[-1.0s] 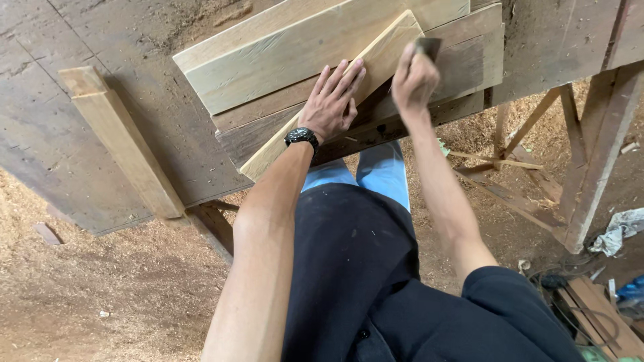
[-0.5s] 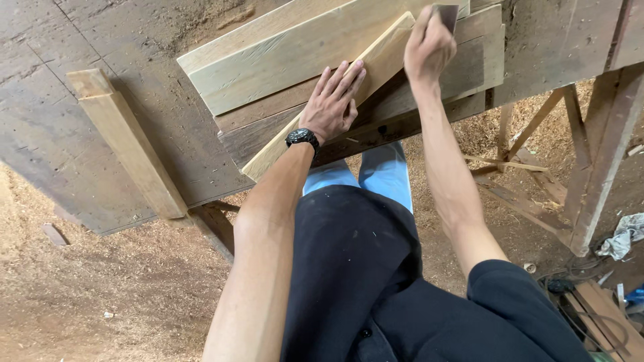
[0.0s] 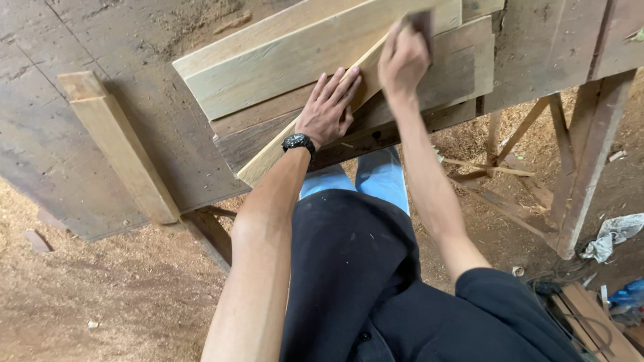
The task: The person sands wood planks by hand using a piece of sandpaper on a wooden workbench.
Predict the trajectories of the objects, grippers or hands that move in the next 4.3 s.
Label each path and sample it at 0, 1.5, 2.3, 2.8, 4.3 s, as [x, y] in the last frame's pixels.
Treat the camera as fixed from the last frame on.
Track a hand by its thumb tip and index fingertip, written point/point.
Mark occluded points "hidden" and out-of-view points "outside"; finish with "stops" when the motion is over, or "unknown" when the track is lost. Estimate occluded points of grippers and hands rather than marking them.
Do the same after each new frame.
dark piece of sandpaper: [420, 27] [429, 8] [419, 14] [433, 8] [415, 31]
right hand: [396, 28]/[391, 45] outside/[395, 16] [392, 14]/[390, 30] [399, 5]/[396, 24] [389, 34]/[390, 50]

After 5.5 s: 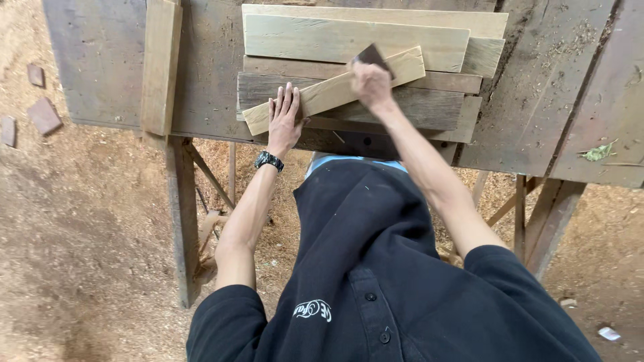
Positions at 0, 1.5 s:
dark piece of sandpaper: [373, 59] [425, 66]
narrow light wood plank: [334, 92] [326, 101]
left hand: [309, 121]/[295, 88] [292, 128]/[290, 99]
right hand: [359, 61]/[361, 72] [407, 48]/[408, 61]

